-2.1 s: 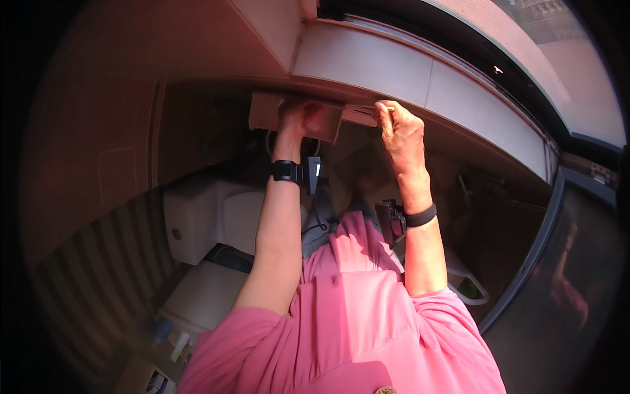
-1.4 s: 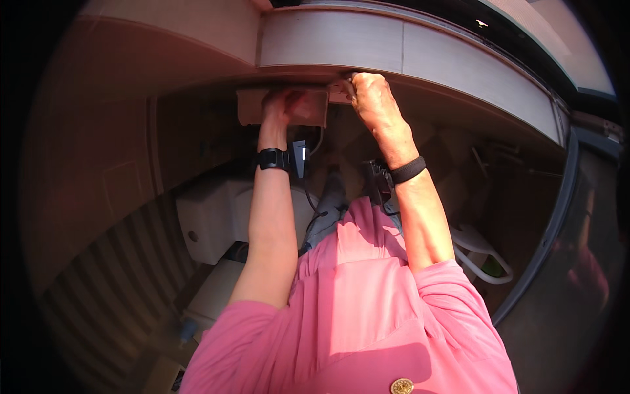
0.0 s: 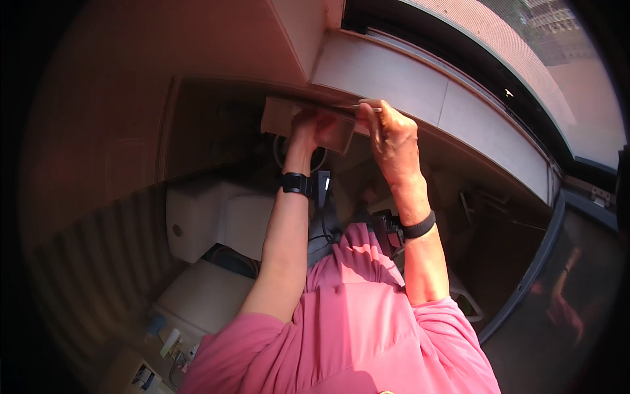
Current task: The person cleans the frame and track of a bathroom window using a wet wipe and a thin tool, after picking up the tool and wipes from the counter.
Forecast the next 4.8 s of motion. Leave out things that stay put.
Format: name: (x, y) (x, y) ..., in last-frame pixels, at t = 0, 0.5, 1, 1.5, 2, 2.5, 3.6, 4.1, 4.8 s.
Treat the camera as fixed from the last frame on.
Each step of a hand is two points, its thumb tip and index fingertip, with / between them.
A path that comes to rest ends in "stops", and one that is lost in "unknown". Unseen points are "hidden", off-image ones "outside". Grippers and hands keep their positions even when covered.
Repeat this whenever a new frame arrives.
thin wooden chopstick: (352, 107) (359, 110) (363, 118) (376, 123) (359, 121) (346, 113) (344, 106) (342, 106) (367, 118)
left hand: (319, 109)/(325, 105) (323, 107)/(328, 106) (323, 109)/(329, 106) (320, 108)/(326, 107) (319, 108)/(323, 105) (315, 109)/(323, 109) (309, 113)/(314, 110) (299, 115)/(299, 116) (297, 120)/(291, 115)
right hand: (364, 107)/(367, 109) (377, 107)/(379, 111) (385, 120)/(388, 121) (392, 123)/(391, 122) (371, 136)/(370, 129) (367, 116)/(364, 109) (367, 108)/(366, 105) (360, 105)/(355, 101) (386, 119)/(383, 116)

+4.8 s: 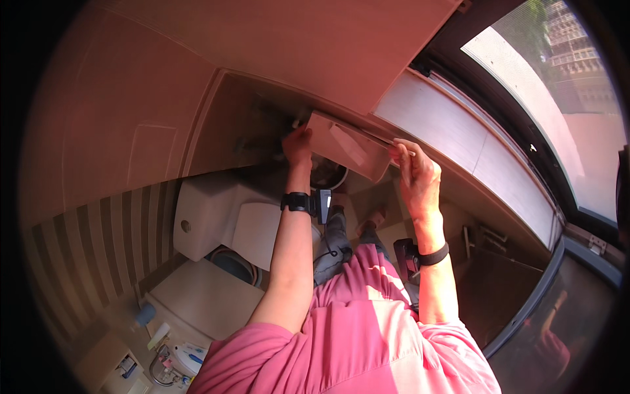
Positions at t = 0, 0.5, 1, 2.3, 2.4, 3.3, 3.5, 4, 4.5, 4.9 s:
thin wooden chopstick: (382, 141) (393, 144) (416, 157) (409, 150) (410, 151) (403, 148) (419, 151) (417, 153) (435, 159) (426, 156)
left hand: (311, 129)/(306, 123) (306, 128)/(302, 123) (348, 131)/(349, 139) (356, 133)/(361, 135) stops
right hand: (401, 145)/(398, 140) (407, 152)/(408, 148) (430, 167)/(430, 162) (424, 161)/(424, 159) (422, 161)/(422, 161) (410, 152)/(414, 159) (434, 156)/(434, 152) (429, 156)/(428, 158) (447, 163)/(446, 161) (436, 160)/(437, 156)

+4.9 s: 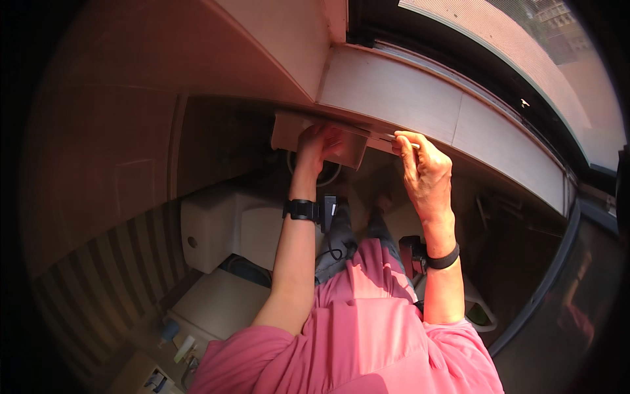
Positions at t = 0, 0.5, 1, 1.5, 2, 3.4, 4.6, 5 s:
thin wooden chopstick: (388, 139) (355, 127) (362, 134) (396, 139) (420, 153) (355, 132) (389, 140) (394, 141)
left hand: (327, 124)/(333, 125) (315, 126)/(318, 123) (313, 122)/(315, 122) (311, 128)/(314, 126) (325, 124)/(329, 126) (330, 123)/(336, 124) (327, 126)/(331, 128) (326, 125)/(330, 127)
right hand: (400, 141)/(402, 136) (370, 132)/(370, 125) (376, 142)/(376, 134) (407, 150)/(408, 145) (437, 155)/(436, 152) (368, 137)/(368, 132) (405, 148)/(407, 143) (408, 149)/(408, 146)

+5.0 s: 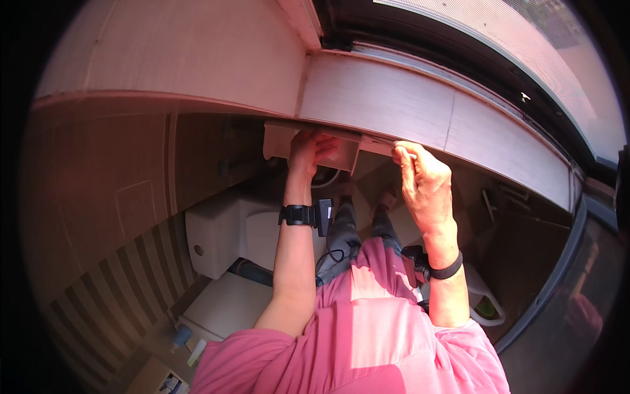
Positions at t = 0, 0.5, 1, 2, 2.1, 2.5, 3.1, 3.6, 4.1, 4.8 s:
thin wooden chopstick: (386, 144) (400, 147) (384, 143) (406, 151) (406, 151) (445, 152) (426, 158) (323, 145) (248, 182) (225, 231)
left hand: (320, 127)/(325, 128) (321, 126)/(325, 126) (319, 128)/(324, 128) (320, 124)/(327, 125) (320, 124)/(328, 124) (326, 119)/(334, 118) (374, 140)/(383, 138) (316, 135)/(328, 134) (243, 172)/(253, 167) (222, 231)/(222, 224)
right hand: (400, 152)/(401, 148) (412, 153)/(412, 151) (398, 151)/(399, 152) (425, 161)/(423, 155) (431, 166)/(429, 161) (459, 168)/(455, 163) (463, 194)/(452, 187) (339, 180)/(336, 176) (289, 203)/(294, 201) (253, 248)/(258, 246)

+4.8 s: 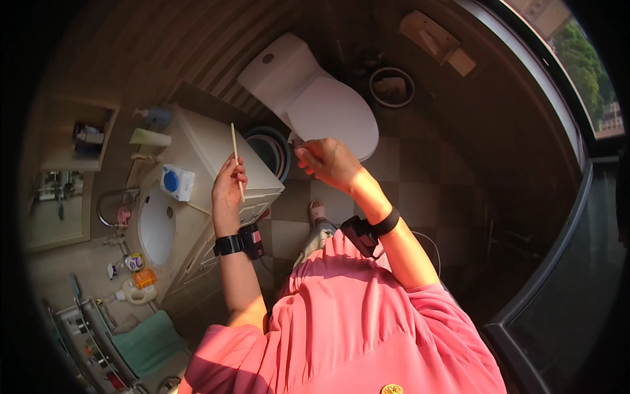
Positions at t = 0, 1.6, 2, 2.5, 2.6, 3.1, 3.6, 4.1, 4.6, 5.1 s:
thin wooden chopstick: (237, 162) (196, 207) (201, 209) stops
wet wipes pack with blue lid: (176, 182) (172, 191) (171, 192) (166, 192) (167, 191) (168, 191) (159, 194) (160, 189) (156, 194) (165, 191)
left hand: (234, 160)/(235, 154) (191, 196)/(193, 189) (193, 192)/(194, 186) (185, 190)/(183, 185) (185, 191)/(183, 185) (181, 191)/(180, 185) (185, 186)/(187, 183) (195, 183)/(195, 184) (180, 182)/(179, 182) (187, 193)/(189, 189)
right hand: (300, 152)/(303, 158) (198, 191)/(196, 174) (187, 173)/(198, 171) (194, 182)/(186, 178) (193, 181)/(185, 177) (191, 177)/(191, 176) (193, 186)/(192, 183) (197, 189)/(196, 187) (194, 189)/(196, 186) (199, 182)/(196, 179)

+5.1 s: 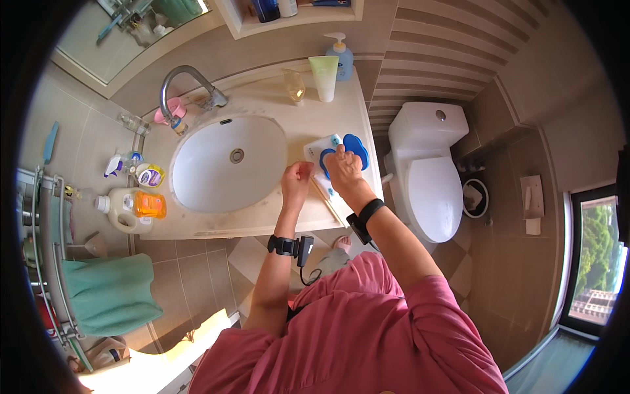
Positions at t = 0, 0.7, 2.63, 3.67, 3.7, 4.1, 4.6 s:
wet wipes pack with blue lid: (329, 163) (335, 164) (510, 227) hidden hidden hidden hidden
white wet wipe: (333, 165) (334, 162) (530, 272) (529, 210) (529, 211) (524, 201) hidden
left hand: (309, 167)/(311, 165) (320, 172)/(317, 160) (541, 270)/(537, 273) (531, 202)/(529, 201) (532, 205)/(530, 205) (527, 195)/(526, 196) (517, 178)/(519, 181)
right hand: (338, 171)/(335, 164) (338, 158)/(340, 160) (533, 273)/(535, 273) (547, 249)/(545, 248) stops

